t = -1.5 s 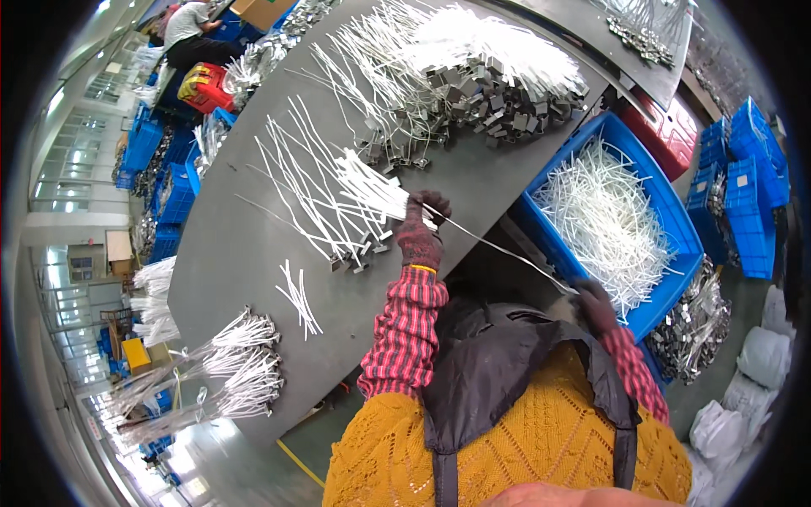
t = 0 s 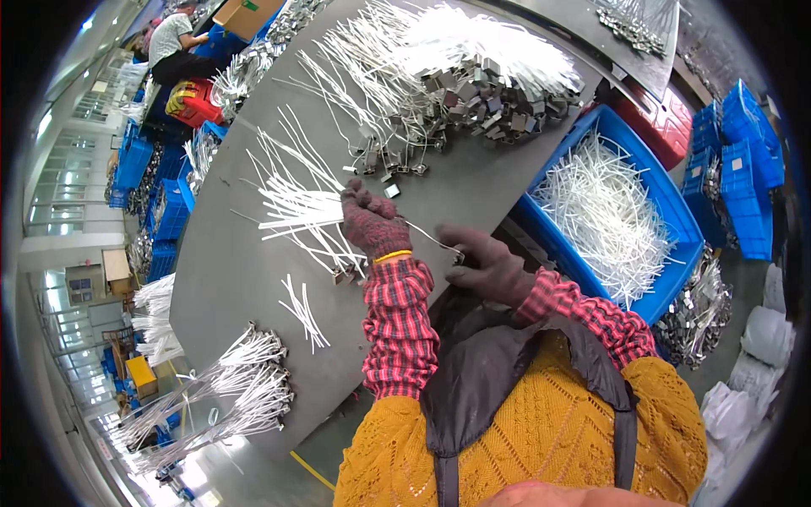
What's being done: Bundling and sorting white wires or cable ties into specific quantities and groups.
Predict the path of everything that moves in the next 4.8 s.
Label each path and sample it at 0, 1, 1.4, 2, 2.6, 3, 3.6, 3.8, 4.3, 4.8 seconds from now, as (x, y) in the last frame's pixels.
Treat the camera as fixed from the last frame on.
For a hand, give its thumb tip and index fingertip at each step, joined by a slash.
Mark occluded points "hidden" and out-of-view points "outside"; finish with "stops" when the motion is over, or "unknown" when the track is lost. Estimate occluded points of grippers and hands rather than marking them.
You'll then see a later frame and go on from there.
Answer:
bunch of short white sleeves: (308, 208) (363, 193) (308, 235) (400, 188) (362, 193) (376, 215) (314, 220) (314, 223) (300, 240) (392, 181)
white wire with metal end: (403, 221) (352, 196) (355, 173) hidden hidden hidden hidden hidden hidden hidden
white wire with metal end: hidden hidden hidden (491, 250) (519, 259) (374, 199) (337, 213) (337, 216) (360, 178) hidden
left hand: (345, 188)/(353, 184) (388, 215)/(393, 220) (346, 232)/(356, 230) (437, 190)/(448, 190) (402, 188)/(413, 185) (413, 213)/(433, 214) (354, 218)/(358, 211) (360, 226)/(363, 216) (334, 243)/(342, 245) (430, 195)/(442, 198)
right hand: (455, 267)/(445, 236) (422, 245)/(420, 205) (437, 192)/(432, 182) (583, 316)/(582, 299) (635, 330)/(635, 321) (482, 247)/(480, 213) (420, 248)/(412, 217) (410, 245)/(401, 216) (414, 184)/(413, 168) (493, 290)/(491, 280)

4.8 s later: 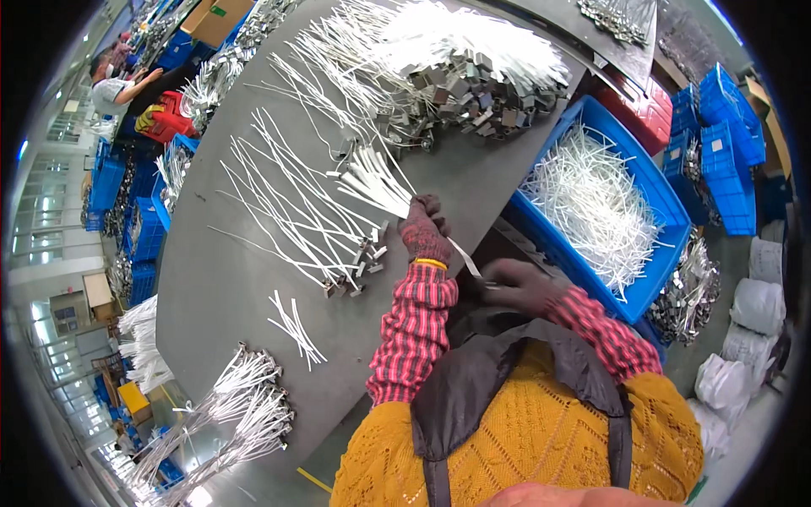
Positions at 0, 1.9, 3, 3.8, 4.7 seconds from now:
bunch of short white sleeves: (379, 185) (289, 250) (341, 205) (304, 236) (377, 200)
white wire with metal end: (413, 193) (336, 178) hidden hidden hidden
white wire with metal end: hidden hidden (507, 259) (339, 177) hidden
left hand: (420, 197)/(432, 199) (328, 246)/(344, 243) (377, 201)/(393, 196) (336, 246)/(343, 249) (411, 194)/(427, 191)
right hand: (494, 292)/(490, 281) (388, 192)/(385, 185) (623, 315)/(624, 308) (394, 181)/(395, 161) (621, 323)/(619, 316)

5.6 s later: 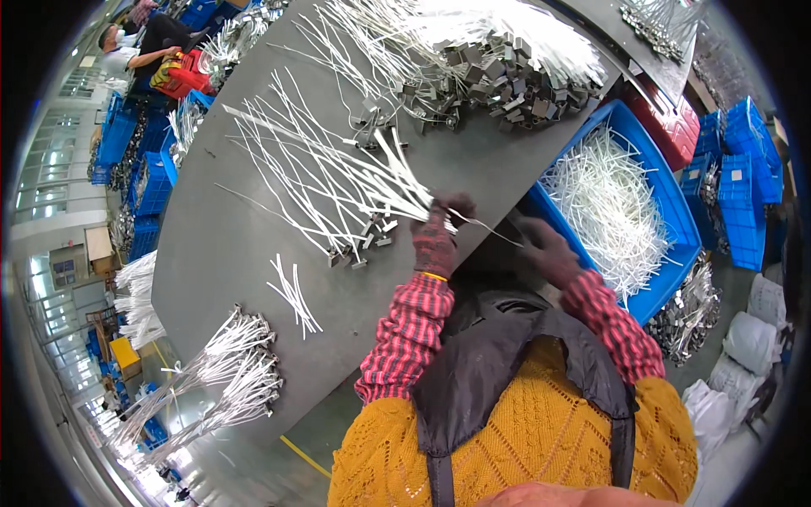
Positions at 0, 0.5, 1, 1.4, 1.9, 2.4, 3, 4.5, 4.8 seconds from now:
bunch of short white sleeves: (400, 190) (358, 199) (291, 233) (400, 169) (358, 182) (409, 189) (352, 189) (371, 191) (377, 188)
white wire with metal end: (387, 185) (332, 182) (359, 147) hidden hidden hidden hidden hidden hidden
white wire with metal end: hidden hidden hidden (424, 149) (527, 243) (413, 195) (345, 144) hidden hidden
left hand: (443, 197)/(458, 195) (400, 209)/(392, 197) (325, 223)/(339, 221) (439, 179)/(450, 181) (396, 168)/(411, 163) (445, 197)/(460, 197) (376, 214)/(383, 213) (416, 180)/(430, 177) (422, 190)/(437, 187)
right hand: (524, 246)/(523, 224) (409, 222)/(408, 191) (413, 161)/(401, 149) (486, 266)/(481, 258) (638, 329)/(636, 319) (542, 255)/(538, 224) (418, 189)/(419, 158) (640, 334)/(639, 327) (631, 325)/(630, 317)

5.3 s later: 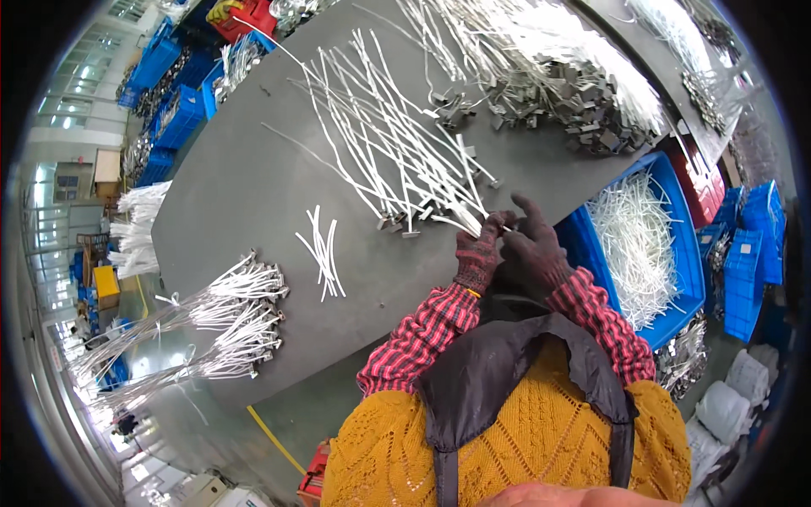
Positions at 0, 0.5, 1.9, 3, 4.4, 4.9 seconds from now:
bunch of short white sleeves: (457, 209) (288, 243) (317, 248) stops
bundle of sleeved white wires with metal ends: (384, 139) (384, 139) (375, 159) (307, 146) (336, 133) (360, 115)
left hand: (496, 216)/(506, 219) (312, 257)/(306, 264) (351, 206)/(358, 205) (338, 139)/(301, 136) (286, 30)/(291, 32) (391, 47)/(389, 43)
right hand: (511, 236)/(514, 205) (464, 221)/(467, 208) (454, 178)/(460, 168) (353, 201)/(350, 187) (332, 188)/(327, 161) (420, 181)/(393, 128)

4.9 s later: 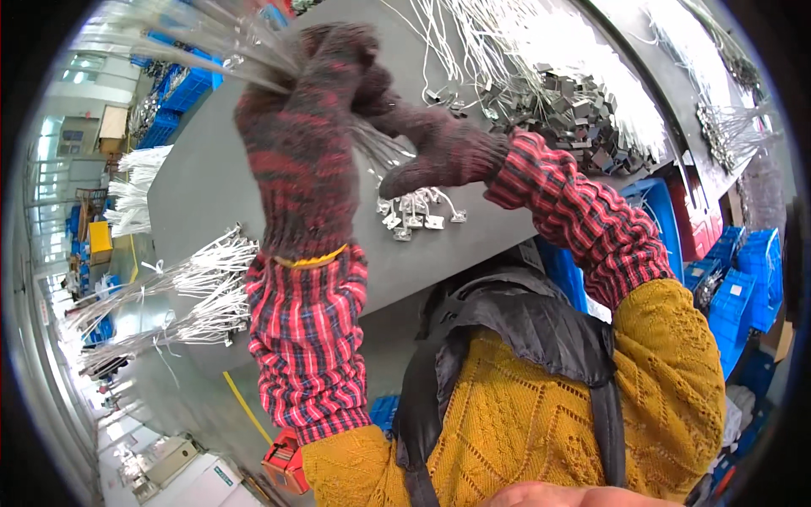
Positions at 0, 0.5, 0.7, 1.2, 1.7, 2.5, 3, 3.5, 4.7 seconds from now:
bundle of sleeved white wires with metal ends: (329, 108) (324, 124) (327, 121) (333, 114) (327, 127) (260, 226) (367, 263) (389, 267) (366, 277)
left hand: (354, 40)/(358, 36) (317, 46)/(322, 46) (320, 55)/(325, 57) (322, 50)/(332, 54) (306, 71)/(327, 64) (209, 199)/(266, 157) (382, 372)/(388, 366) (396, 346)/(399, 347) (385, 338)/(385, 334)
right hand: (386, 179)/(365, 123) (449, 213)/(436, 204) (457, 204)/(447, 188) (452, 175)/(439, 160) (428, 176)/(436, 181) (316, 240)/(302, 226) (344, 315)/(363, 309) (365, 327)/(374, 312) (602, 155)/(600, 156)

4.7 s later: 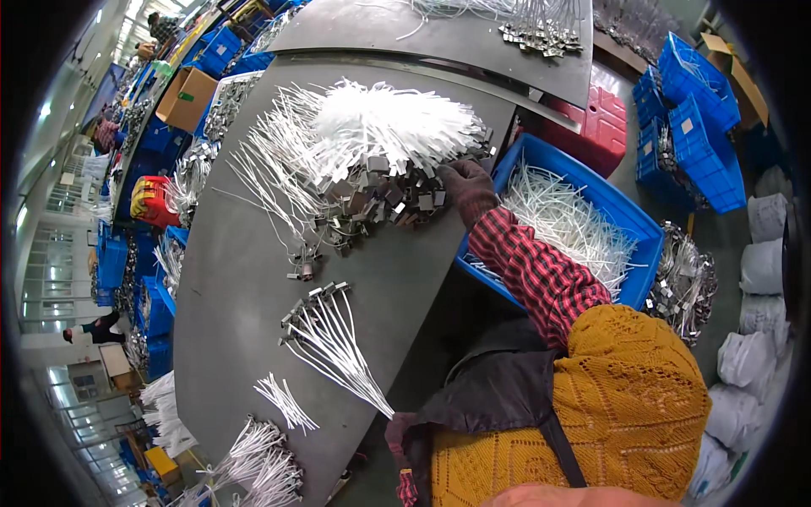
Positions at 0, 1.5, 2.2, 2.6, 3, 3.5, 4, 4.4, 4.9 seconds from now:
bundle of sleeved white wires with metal ends: (367, 387) (370, 362) (363, 378) (358, 381) (357, 387) (356, 377) (359, 384) (357, 387) (357, 394)
white tie strip: hidden (367, 438) (362, 416) (350, 419) (358, 408) (375, 396) (373, 409) (369, 404) (371, 415)
left hand: (412, 421)/(411, 418) (411, 407)/(401, 396) (366, 407)/(374, 401) (355, 423)/(342, 414) (369, 411)/(359, 402) (357, 418)/(344, 410) (359, 418)/(368, 419) (357, 429)/(367, 431) (361, 421)/(358, 413)
right hand: (438, 172)/(443, 169) (362, 418)/(359, 412) (390, 403)/(389, 402) (374, 410)/(375, 407) (372, 401)/(374, 406) (376, 397)/(374, 386) (386, 392)/(392, 395) (383, 403)/(378, 397) (374, 410)/(374, 412)

